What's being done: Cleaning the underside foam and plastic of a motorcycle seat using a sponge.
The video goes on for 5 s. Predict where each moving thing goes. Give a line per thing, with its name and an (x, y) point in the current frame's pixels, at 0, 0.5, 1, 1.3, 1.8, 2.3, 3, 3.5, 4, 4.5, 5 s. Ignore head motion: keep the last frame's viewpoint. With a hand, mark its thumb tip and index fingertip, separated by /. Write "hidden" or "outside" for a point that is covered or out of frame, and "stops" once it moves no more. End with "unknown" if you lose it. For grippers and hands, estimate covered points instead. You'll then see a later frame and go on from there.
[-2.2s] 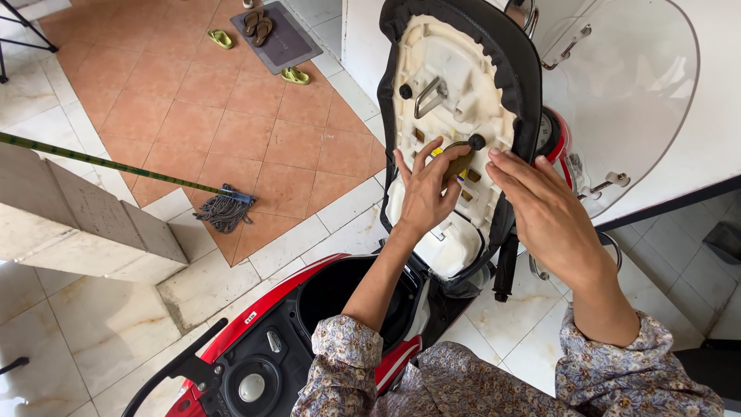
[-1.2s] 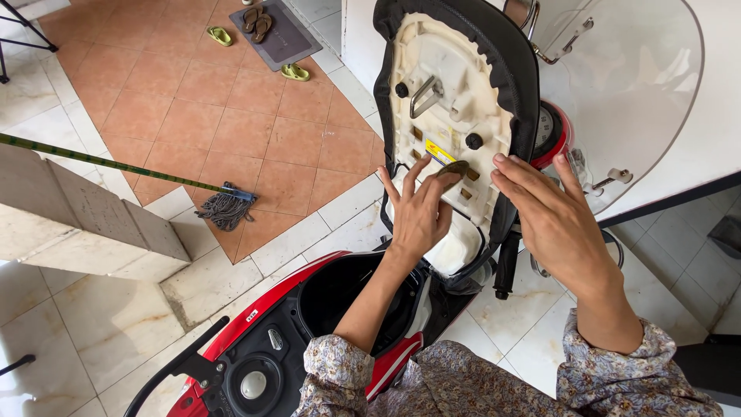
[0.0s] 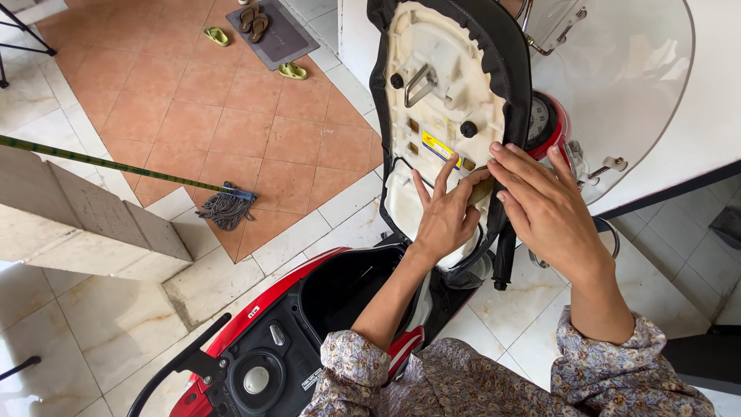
olive-brown round sponge: (479, 189) (477, 183) (483, 191) (481, 182) (482, 228) (473, 156) (476, 129) (474, 132) (472, 137) (477, 128) (476, 128)
left hand: (469, 212)/(485, 173) (477, 204)/(481, 158) (475, 212)/(491, 173) (470, 206)/(487, 165) (472, 244)/(489, 212) (464, 181)/(472, 145) (479, 142)/(479, 113) (476, 136)/(461, 112) (467, 143)/(460, 121) (470, 153)/(486, 111) (460, 141)/(477, 109)
right hand: (501, 194)/(492, 163) (516, 190)/(491, 159) (520, 187)/(504, 153) (518, 187)/(504, 152) (509, 189)/(502, 151) (506, 191)/(502, 153) (500, 194)/(499, 155) (497, 195)/(497, 153) (495, 197)/(497, 153) stops

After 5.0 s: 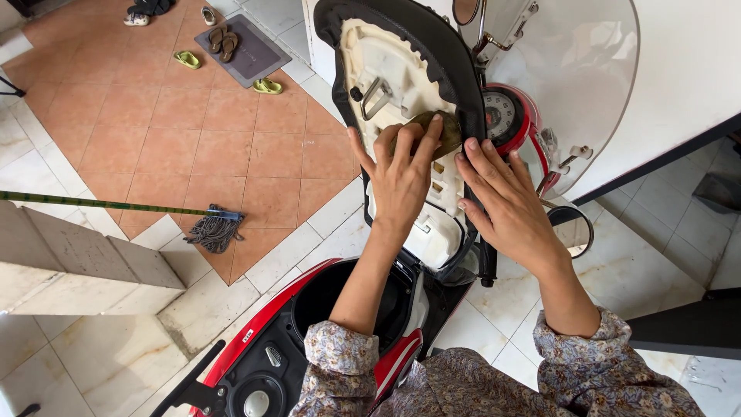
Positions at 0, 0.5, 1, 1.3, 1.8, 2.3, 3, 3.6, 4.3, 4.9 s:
olive-brown round sponge: (437, 133) (434, 125) (436, 133) (436, 129) (434, 138) (437, 130) (441, 131) (432, 112) (428, 125) (429, 154)
left hand: (423, 147)/(434, 115) (427, 141)/(447, 109) (434, 142)/(433, 120) (424, 147)/(441, 113) (429, 141)/(426, 122) (447, 150)/(451, 112) (435, 147)/(450, 125) (434, 125)/(440, 99) (427, 144)/(442, 118) (436, 159)/(431, 140)
right hand: (462, 202)/(460, 156) (460, 202)/(460, 157) (459, 203)/(460, 158) (458, 204)/(459, 159) (458, 206)/(460, 157) (455, 208)/(458, 159) (454, 209)/(455, 163) (453, 213)/(453, 166) (449, 219)/(451, 169) (449, 217)/(453, 173)

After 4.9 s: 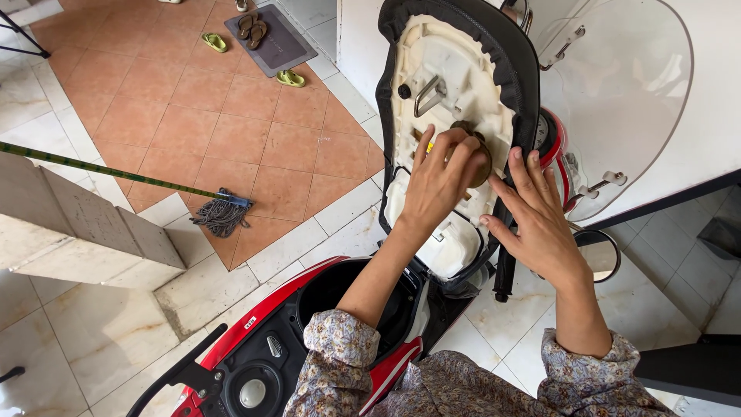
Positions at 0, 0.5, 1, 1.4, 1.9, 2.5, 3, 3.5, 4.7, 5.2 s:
olive-brown round sponge: (472, 154) (456, 137) (477, 121) (458, 156) (475, 121) (479, 171) (494, 137) (479, 160) (424, 132) (433, 97)
left hand: (478, 160)/(477, 140) (463, 152)/(452, 135) (460, 155)/(482, 118) (449, 164)/(451, 135) (467, 159)/(483, 129) (477, 181)/(480, 170) (498, 165)/(505, 133) (472, 184)/(484, 173) (420, 157)/(425, 140) (439, 114)/(440, 83)
right hand: (482, 220)/(491, 176) (485, 220)/(487, 182) (486, 219)/(488, 183) (485, 220)/(486, 182) (484, 220)/(485, 182) (484, 221)/(484, 197) (484, 224)/(490, 208) (484, 224)/(488, 208) (461, 193)/(465, 150) (459, 195)/(463, 151)

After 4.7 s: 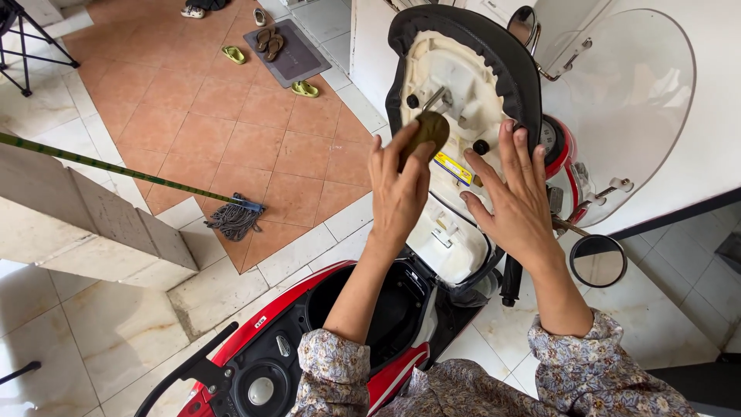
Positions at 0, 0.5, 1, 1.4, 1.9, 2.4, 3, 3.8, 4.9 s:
olive-brown round sponge: (426, 134) (435, 101) (434, 106) (425, 120) (421, 128) (430, 112) (437, 131) (454, 97) (440, 95)
left hand: (423, 159)/(427, 143) (441, 117)/(442, 87) (430, 110)/(424, 100) (419, 129)/(415, 121) (421, 153)/(431, 129) (432, 143)/(457, 109) (433, 159)/(450, 133) (457, 128)/(469, 95) (449, 132)/(460, 93)

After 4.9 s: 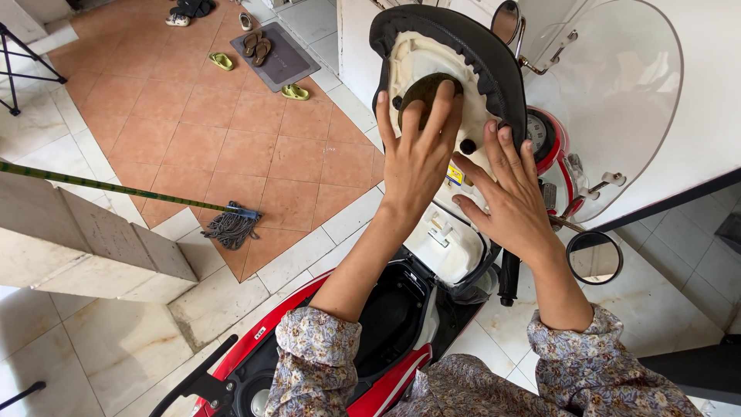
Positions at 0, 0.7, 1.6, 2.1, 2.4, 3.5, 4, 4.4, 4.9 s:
olive-brown round sponge: (430, 95) (451, 89) (453, 106) (429, 93) (438, 89) (442, 85) (414, 72) (415, 69) (446, 85)
left hand: (440, 132)/(450, 93) (454, 122)/(470, 79) (461, 134)/(476, 101) (432, 121)/(446, 89) (448, 121)/(469, 83) (432, 106)/(462, 72) (421, 92)/(416, 55) (445, 96)/(441, 55) (452, 107)/(461, 68)
right hand: (455, 198)/(455, 157) (454, 201)/(456, 170) stops

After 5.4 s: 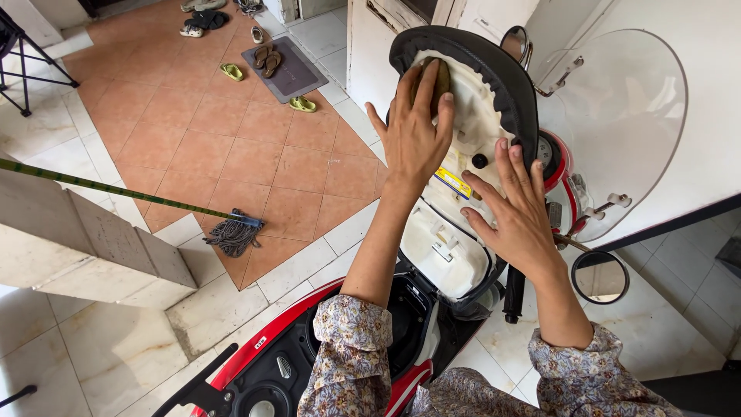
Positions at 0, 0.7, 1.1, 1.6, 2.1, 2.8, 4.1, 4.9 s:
olive-brown round sponge: (433, 85) (431, 88) (422, 84) (421, 84) (423, 74) (414, 69) (418, 75) (410, 74)
left hand: (445, 96)/(434, 64) (442, 102)/(430, 63) (429, 86)/(418, 75) (440, 97)/(427, 62) (422, 87)/(423, 69) (423, 66)/(414, 64) (421, 85)/(426, 65) (413, 78)/(408, 66)

